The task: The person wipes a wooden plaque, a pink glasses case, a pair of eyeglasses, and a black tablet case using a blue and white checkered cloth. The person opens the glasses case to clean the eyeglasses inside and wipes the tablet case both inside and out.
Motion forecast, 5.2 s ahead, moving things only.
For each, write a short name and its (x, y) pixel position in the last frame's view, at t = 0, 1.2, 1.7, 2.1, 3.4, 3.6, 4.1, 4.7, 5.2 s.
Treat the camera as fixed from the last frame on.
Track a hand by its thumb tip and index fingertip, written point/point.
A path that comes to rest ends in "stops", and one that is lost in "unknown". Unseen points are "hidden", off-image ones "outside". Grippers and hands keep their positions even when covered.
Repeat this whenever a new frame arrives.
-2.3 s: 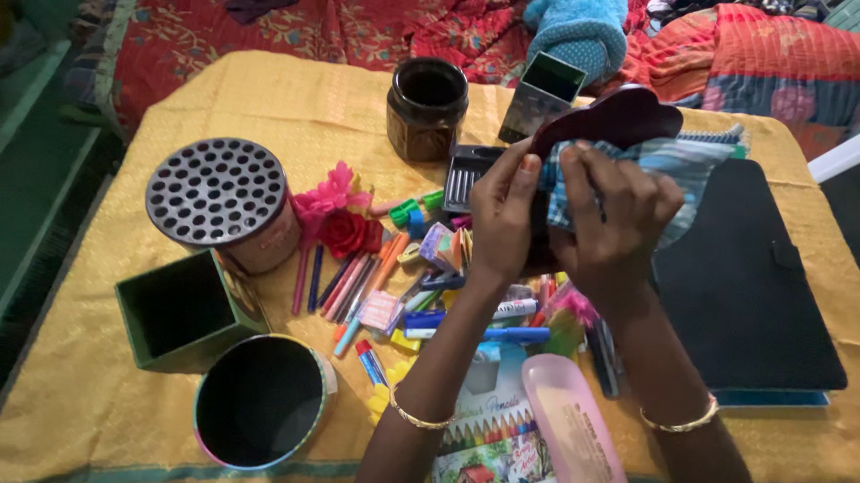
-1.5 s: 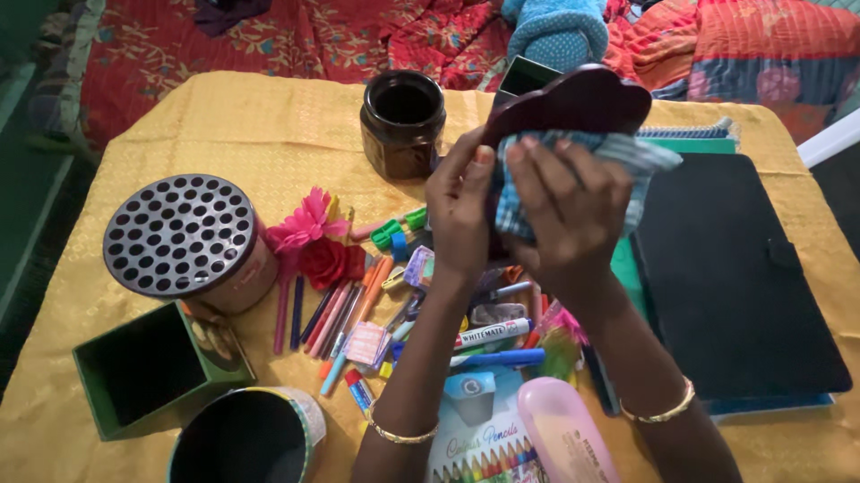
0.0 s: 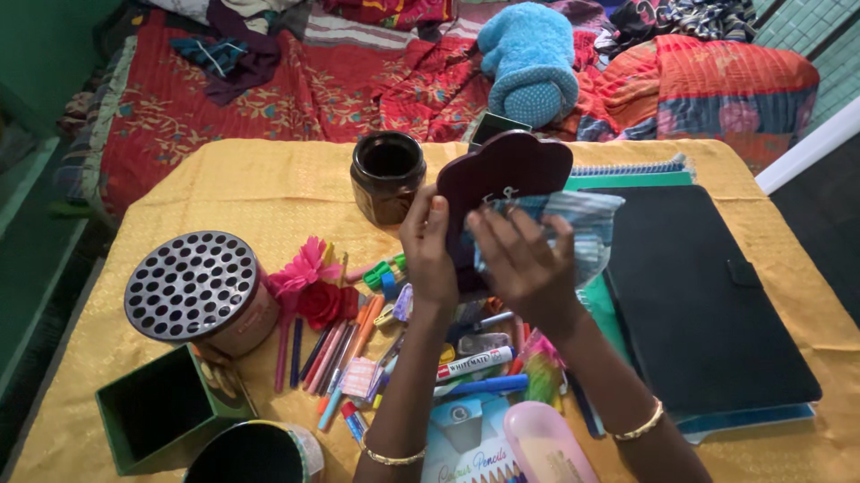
wooden award plaque: (497, 195) (495, 204) (480, 207) (475, 191) (473, 195) (469, 194) (465, 192) (465, 195) (399, 293)
blue and white checkered cloth: (564, 228) (579, 229) (580, 221) (550, 278) (551, 290) (577, 272) (584, 275) (570, 256) (566, 366)
left hand: (439, 201)/(451, 192) (438, 200)/(451, 190) (424, 196)/(441, 185) (409, 196)/(410, 179) (405, 188)/(417, 181) (399, 188)/(408, 177) (397, 192)/(410, 175) (393, 195)/(403, 176) (414, 192)/(424, 229)
right hand: (491, 242)/(476, 214) (495, 256)/(477, 234) (495, 232)/(499, 198) (484, 315)/(471, 261) (483, 314)/(468, 293) (513, 299)/(508, 268) (503, 287)/(508, 262) (555, 240)/(569, 212) (524, 297)/(510, 292)

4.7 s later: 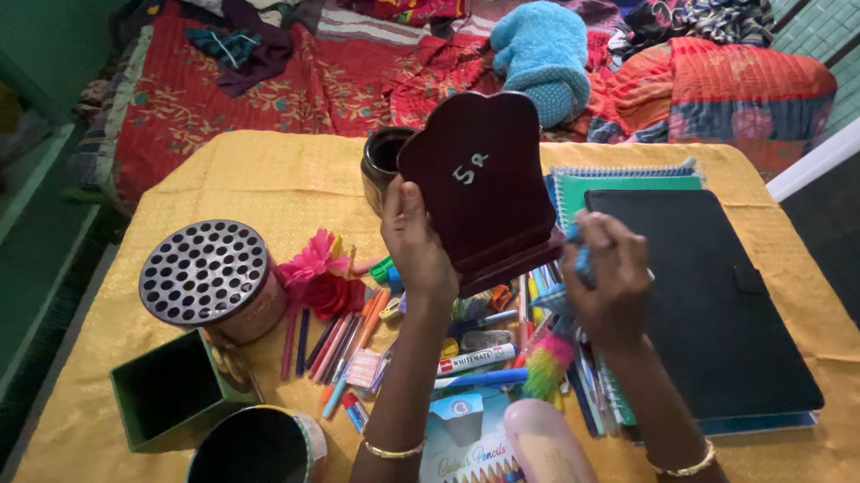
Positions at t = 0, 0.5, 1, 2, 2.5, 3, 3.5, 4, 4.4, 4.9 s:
wooden award plaque: (478, 190) (411, 285) (453, 323) (494, 261) (569, 221) (472, 160) (554, 159) (479, 202) (344, 132) (295, 146)
blue and white checkered cloth: (580, 255) (573, 364) (605, 404) (561, 328) (572, 332) (510, 241) (531, 275) (550, 308) (555, 282) (550, 268)
left hand: (407, 187)/(416, 169) (428, 185)/(437, 222) (511, 224)/(499, 294) (380, 201)/(426, 203) (497, 204)/(503, 176) (460, 211)/(431, 164) (481, 224)/(465, 158) (442, 191)/(426, 148) (315, 114)/(285, 81) (224, 121)/(240, 117)
right hand: (566, 239)/(582, 211) (534, 294)/(520, 289) (540, 347)/(523, 331) (518, 329)/(534, 314) (587, 267)/(594, 264) (478, 291)/(491, 260) (506, 264)/(522, 243) (506, 267)/(510, 246) (533, 256)/(548, 244) (552, 257)/(570, 248)

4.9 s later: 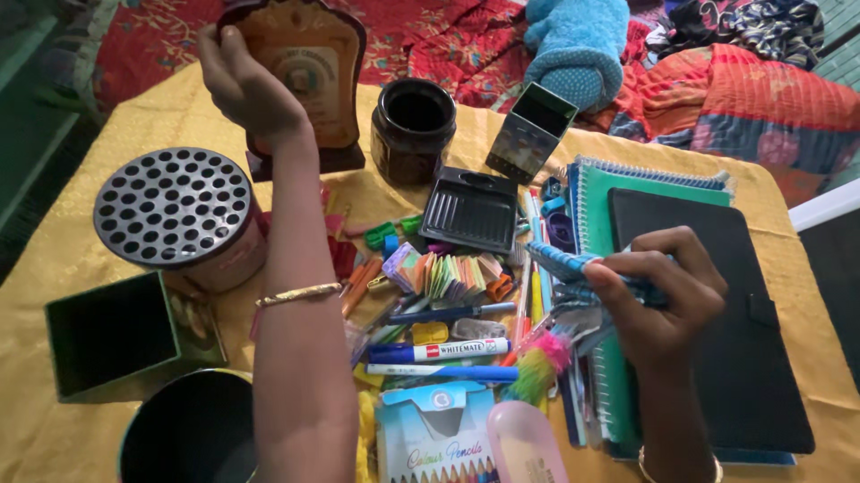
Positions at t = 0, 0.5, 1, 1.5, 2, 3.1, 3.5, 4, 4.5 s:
wooden award plaque: (304, 83) (312, 90) (308, 105) stops
blue and white checkered cloth: (580, 279) (577, 276) (583, 276) (650, 300) (744, 310) (772, 273) (770, 279) (768, 281) (717, 277)
pink glasses case: (527, 444) (527, 444) (527, 444) (527, 444) (527, 444) (527, 444) outside outside (538, 257)
left hand: (223, 34)/(242, 34) (260, 41)/(245, 48) (313, 40)/(260, 27) (512, 115)/(495, 77) (472, 222)/(465, 208) (492, 347)/(495, 342) outside outside/(570, 416) (537, 304)/(497, 232)
right hand: (586, 267)/(608, 260) (581, 272)/(600, 263) (599, 262)/(615, 263) (742, 319)/(805, 247) (769, 267)/(794, 225) (818, 279)/(810, 258) (817, 280)/(808, 258) (821, 278)/(806, 253) (767, 266)/(756, 237)

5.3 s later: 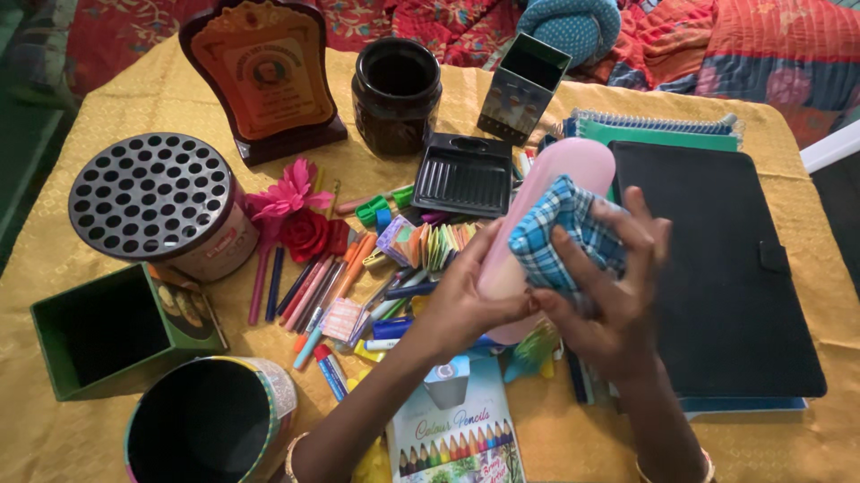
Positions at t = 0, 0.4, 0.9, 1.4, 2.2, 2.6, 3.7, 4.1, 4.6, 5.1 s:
blue and white checkered cloth: (567, 235) (617, 203) (589, 236) (580, 226) (568, 242) (603, 240) (639, 243) (669, 218) (526, 247) (563, 239)
pink glasses case: (537, 228) (549, 254) (548, 226) (503, 196) (514, 261) (531, 259) (543, 246) (588, 197) (555, 171) (536, 215)
left hand: (536, 309)/(519, 222) (542, 335)/(527, 237) (516, 306)/(509, 214) (473, 247)/(494, 208) (490, 289)/(538, 298) (493, 297)/(541, 302) (496, 274)/(500, 243) (538, 265)/(491, 199) (453, 225)/(466, 207) (510, 255)/(502, 201)
right hand: (540, 293)/(560, 239) (607, 236)/(630, 184) (564, 279)/(577, 233) (579, 233)/(603, 190) (565, 276)/(565, 221) (593, 241)/(593, 191) (655, 221)/(651, 180) (673, 223)/(703, 174) (483, 296)/(541, 236) (541, 276)/(591, 200)

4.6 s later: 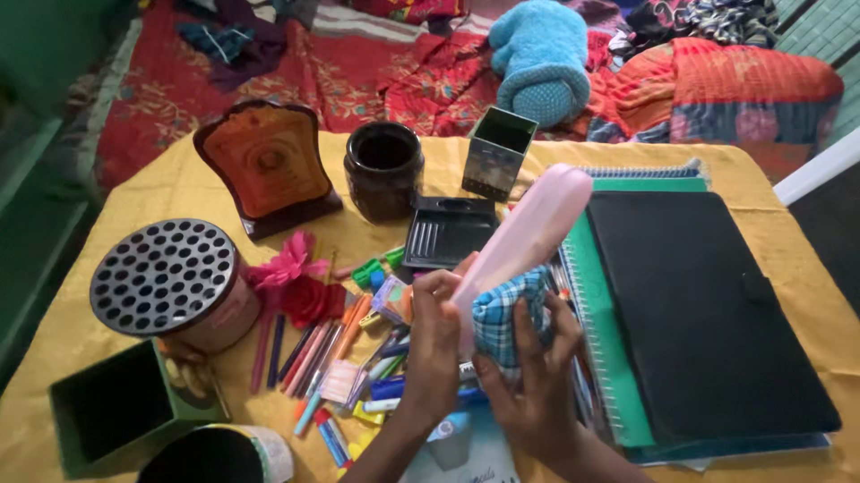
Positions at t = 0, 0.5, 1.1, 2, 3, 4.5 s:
blue and white checkered cloth: (511, 313) (538, 305) (612, 305) (542, 350) (520, 400) (520, 400)
pink glasses case: (524, 248) (518, 283) (556, 309) (482, 277) (500, 283) (492, 292)
left hand: (447, 297)/(459, 279) (501, 320)/(492, 270) (483, 320)/(511, 312) (490, 313)/(468, 264) (475, 301)/(466, 262) (526, 351)/(451, 259)
right hand: (481, 359)/(524, 302) (534, 336)/(567, 265) (627, 294)/(597, 279) (517, 359)/(526, 291) (541, 291)/(522, 256) (531, 284)/(502, 278)

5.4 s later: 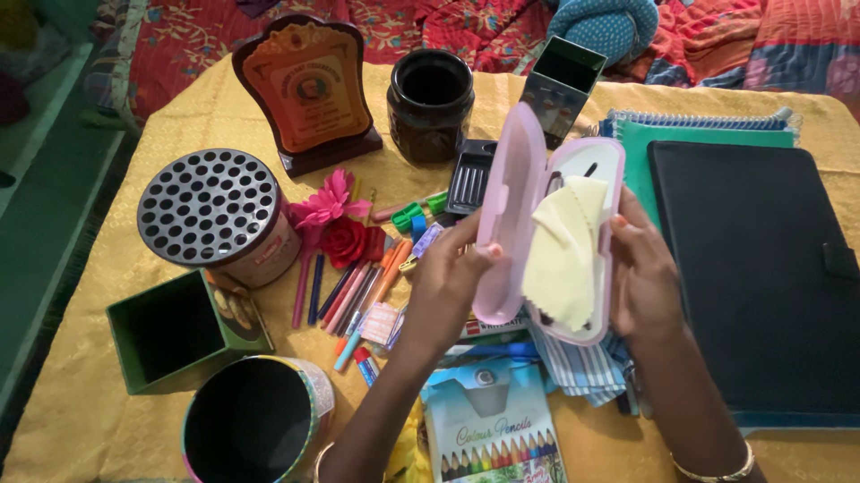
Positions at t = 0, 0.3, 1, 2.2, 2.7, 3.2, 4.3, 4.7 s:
pink glasses case: (551, 228) (550, 224) (540, 218) (553, 211) (534, 224) (468, 210) (446, 200) (446, 200)
pale yellow lens cloth: (566, 252) (566, 252) (549, 232) (617, 227) (672, 230) (645, 214) (563, 253) (570, 246)
dark-framed eyeglasses: hidden hidden (540, 177) (556, 231) (661, 225) (623, 233) (551, 267) (556, 263)
left hand: (494, 250)/(501, 206) (480, 238)/(497, 210) (518, 263)/(501, 198) (537, 273)/(508, 199) (515, 249)/(493, 192) (497, 266)/(436, 192) (507, 277)/(534, 247) (534, 285)/(533, 243)
right hand: (614, 219)/(598, 172) (629, 210)/(607, 169) (539, 285)/(571, 217) (540, 272)/(574, 243) (690, 240)/(643, 240) (641, 248)/(615, 244) (571, 265)/(555, 283) (584, 264)/(563, 266)

